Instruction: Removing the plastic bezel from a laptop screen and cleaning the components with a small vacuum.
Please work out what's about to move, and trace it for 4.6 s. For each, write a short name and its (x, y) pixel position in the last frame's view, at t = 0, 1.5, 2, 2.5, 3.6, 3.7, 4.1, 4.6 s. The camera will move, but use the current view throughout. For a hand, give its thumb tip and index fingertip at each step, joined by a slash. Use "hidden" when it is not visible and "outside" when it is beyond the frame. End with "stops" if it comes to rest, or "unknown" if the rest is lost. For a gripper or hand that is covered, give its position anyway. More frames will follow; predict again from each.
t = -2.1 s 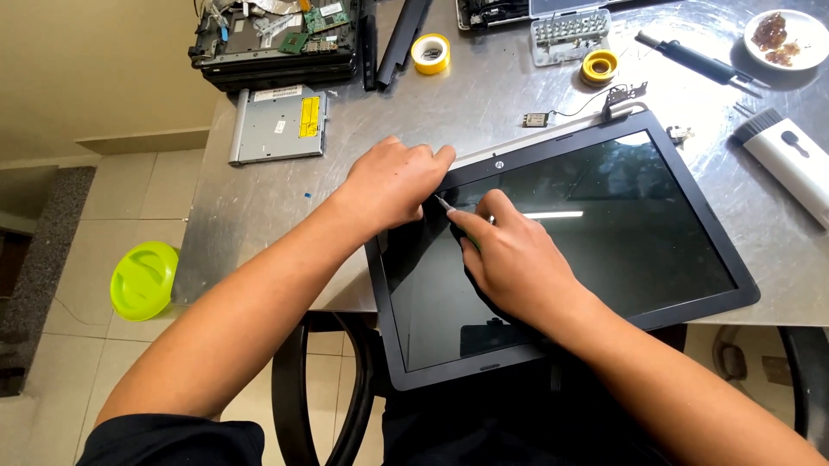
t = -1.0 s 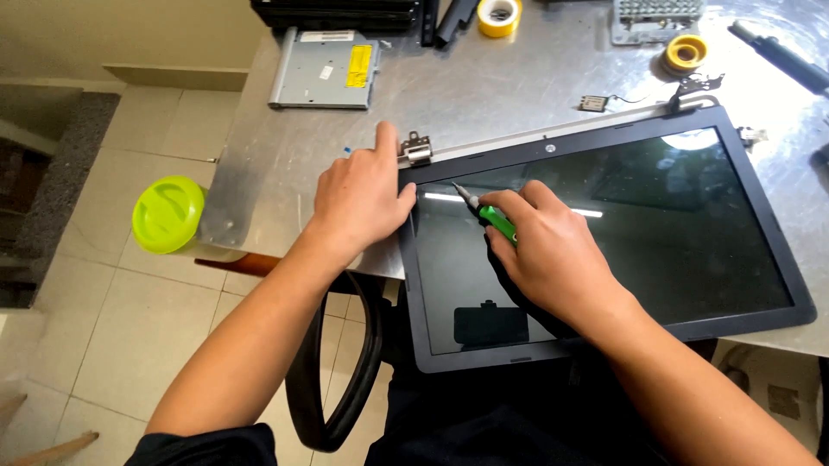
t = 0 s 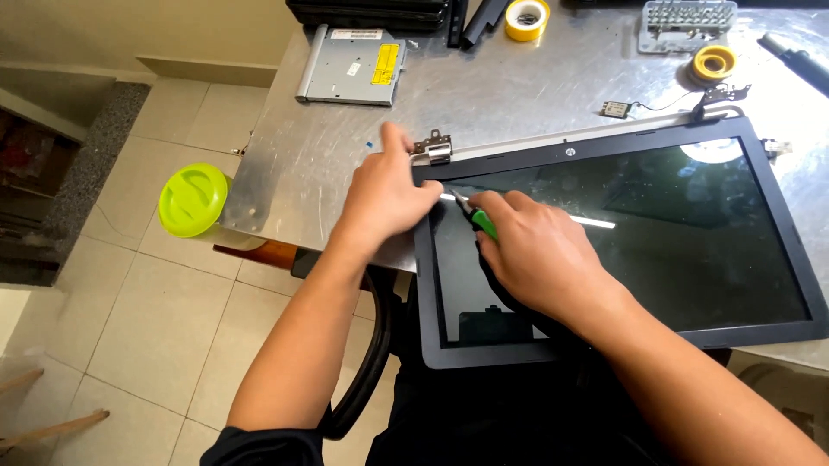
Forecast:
black plastic screen bezel: (570, 151) (569, 154) (561, 152) (555, 154) (600, 143) (587, 146) (582, 144) (584, 237)
laptop screen panel with silver lid and hinges: (615, 243) (580, 248) (589, 243) (587, 243) (575, 244) (575, 244) (585, 238) (568, 262)
green-handled screwdriver: (482, 221) outside hidden hidden (484, 162) (467, 164) (453, 178) (452, 176)
left hand: (430, 189)/(408, 152) (407, 186)/(413, 169) (432, 202)/(437, 180) (423, 175)/(426, 170) (412, 172)/(413, 168) (411, 172)/(413, 168) (401, 205)/(396, 176) (463, 342)/(477, 320)
right hand: (486, 238)/(483, 211) outside unknown

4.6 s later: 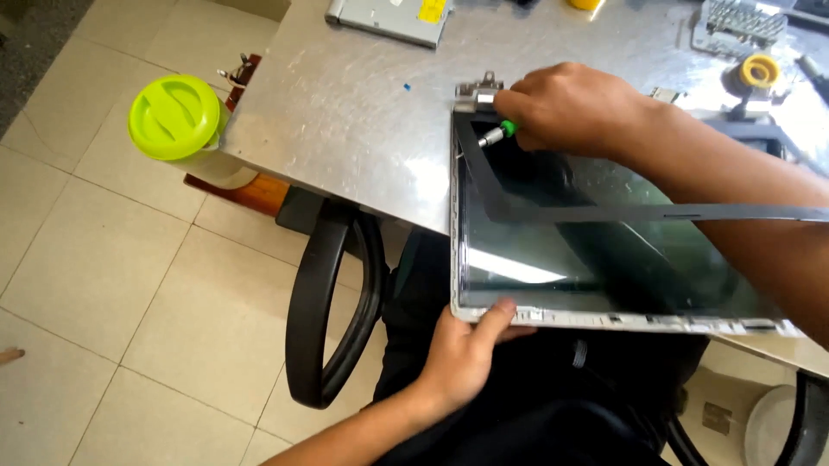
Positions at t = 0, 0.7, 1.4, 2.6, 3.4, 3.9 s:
black plastic screen bezel: (635, 212) (620, 154) (630, 164) (638, 148) (641, 148) (636, 154)
laptop screen panel with silver lid and hinges: (628, 233) (627, 239) (644, 178) (667, 92) (673, 84) (672, 99)
green-handled screwdriver: (504, 129) (509, 106) (513, 121) (518, 111) (516, 110) (533, 126)
left hand: (509, 301)/(521, 281) (542, 297)/(429, 233) (496, 183)/(489, 202) (523, 116)/(514, 131) (523, 106)/(517, 124) (528, 118)/(522, 137)
right hand: (528, 121)/(523, 113) (526, 139)/(528, 126) (538, 152)/(534, 141) (539, 142)/(537, 130) (539, 144)/(532, 134) (568, 156)/(558, 145)

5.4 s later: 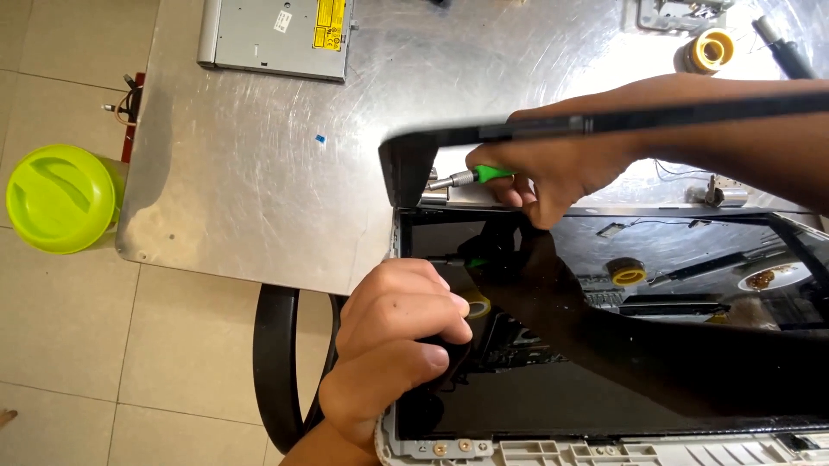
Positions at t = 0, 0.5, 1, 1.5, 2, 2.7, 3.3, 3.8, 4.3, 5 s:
laptop screen panel with silver lid and hinges: (615, 324) (614, 322) (609, 328) (618, 342) (629, 346) (611, 351) (612, 333) (612, 354) stops
green-handled screwdriver: (482, 173) (476, 167) (483, 162) (485, 169) (491, 168) (491, 170) (484, 165) (475, 151) (480, 165) (502, 177)
left hand: (435, 349)/(440, 352) (431, 343)/(438, 352) (433, 360)/(435, 366) (442, 409)/(455, 427) (436, 447)/(453, 408) (425, 448)/(442, 427) (435, 396)/(464, 377) (433, 399)/(460, 403) (431, 438)/(444, 454) (425, 402)/(445, 378)
right hand: (542, 218)/(523, 206) (540, 218)/(510, 193) (538, 215)/(515, 203) (544, 226)/(523, 193) (543, 220)/(521, 202) (548, 218)/(530, 194) (486, 221)/(510, 192) (493, 212)/(494, 182) (502, 221)/(510, 187) (570, 225)/(542, 200)

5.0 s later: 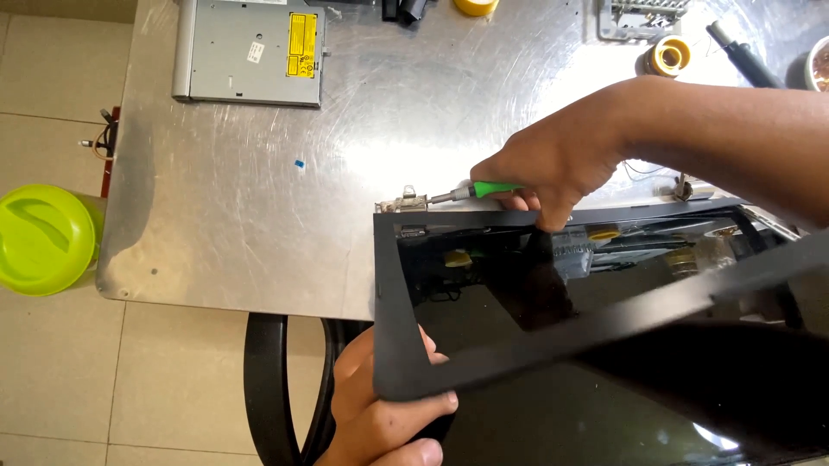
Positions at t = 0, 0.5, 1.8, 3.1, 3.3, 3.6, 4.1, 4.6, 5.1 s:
black plastic screen bezel: (570, 216) (569, 209) (565, 215) (574, 216) (570, 218) (572, 222) (577, 228) (576, 215) (589, 211)
laptop screen panel with silver lid and hinges: (602, 356) (601, 336) (608, 342) (626, 348) (626, 348) (631, 352) (639, 358) (632, 354) (665, 348)
green-handled screwdriver: (482, 189) (486, 180) (521, 178) (535, 189) (531, 187) (531, 187) (526, 187) (571, 174) (614, 193)
left hand: (419, 418)/(438, 393) (423, 389)/(451, 408) (423, 418)/(440, 432) (433, 394)/(455, 399) (421, 404)/(448, 408) (419, 402)/(450, 403) (424, 406)/(456, 405) (418, 415)/(431, 400) (390, 429)/(400, 407)
right hand: (550, 231)/(521, 209) (549, 227)/(527, 200) (590, 228)/(563, 204) (605, 231)/(552, 216) (599, 236)/(554, 211) (600, 241)/(561, 214) (574, 232)/(563, 207) (590, 213)/(590, 189) (669, 224)/(633, 202)

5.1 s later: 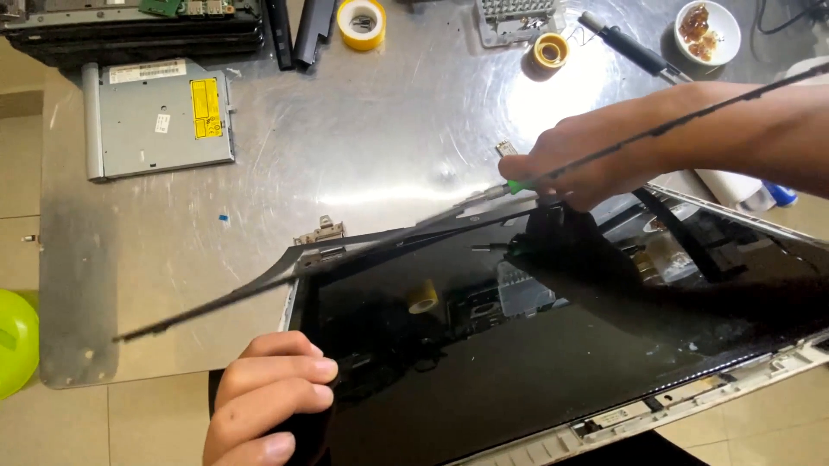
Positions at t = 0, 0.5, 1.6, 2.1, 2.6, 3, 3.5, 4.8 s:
black plastic screen bezel: (499, 207) (501, 217) (492, 212) (484, 215) (488, 217) (482, 215) (484, 216) (449, 217)
laptop screen panel with silver lid and hinges: (531, 326) (530, 325) (528, 328) (530, 328) (534, 333) (532, 328) (534, 326) (531, 308)
green-handled screwdriver: (516, 186) (504, 192) (491, 179) (481, 201) (481, 198) (473, 187) (469, 196) (509, 202)
left hand: (276, 463)/(287, 439) (268, 408)/(310, 390) (255, 423)/(311, 390) (256, 416)/(313, 398) (276, 416)/(323, 400) (260, 422)/(315, 397) (264, 438)/(293, 419) (327, 357)/(335, 373)
right hand: (568, 204)/(534, 191) (575, 202)/(511, 184) (520, 212)/(514, 189) (516, 211)/(504, 197) (515, 212)/(503, 197) (516, 219)/(495, 195) (496, 217)/(490, 197) (532, 199)/(462, 201)

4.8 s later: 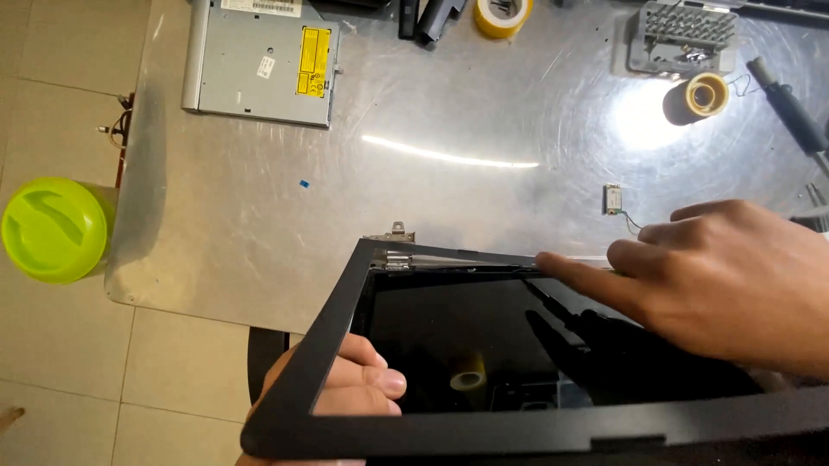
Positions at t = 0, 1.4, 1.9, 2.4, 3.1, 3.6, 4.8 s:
black plastic screen bezel: (534, 259) (556, 252) (560, 253) (582, 227) (590, 218) (592, 213) (592, 203)
green-handled screwdriver: (609, 268) (558, 270) (569, 269) (616, 264) (732, 269) (738, 267) outside
left hand: (389, 388)/(394, 408) (381, 221)/(399, 216) (394, 215)/(397, 208) (388, 211)/(393, 203) (385, 200)/(395, 197) (383, 190)/(377, 174) (386, 179)/(386, 165)
right hand: (634, 271)/(556, 249) (631, 314)/(566, 252) (639, 312)/(579, 253) (660, 305)/(618, 251) (760, 291)/(698, 250) (751, 287)/(684, 248) (778, 209)/(786, 171)

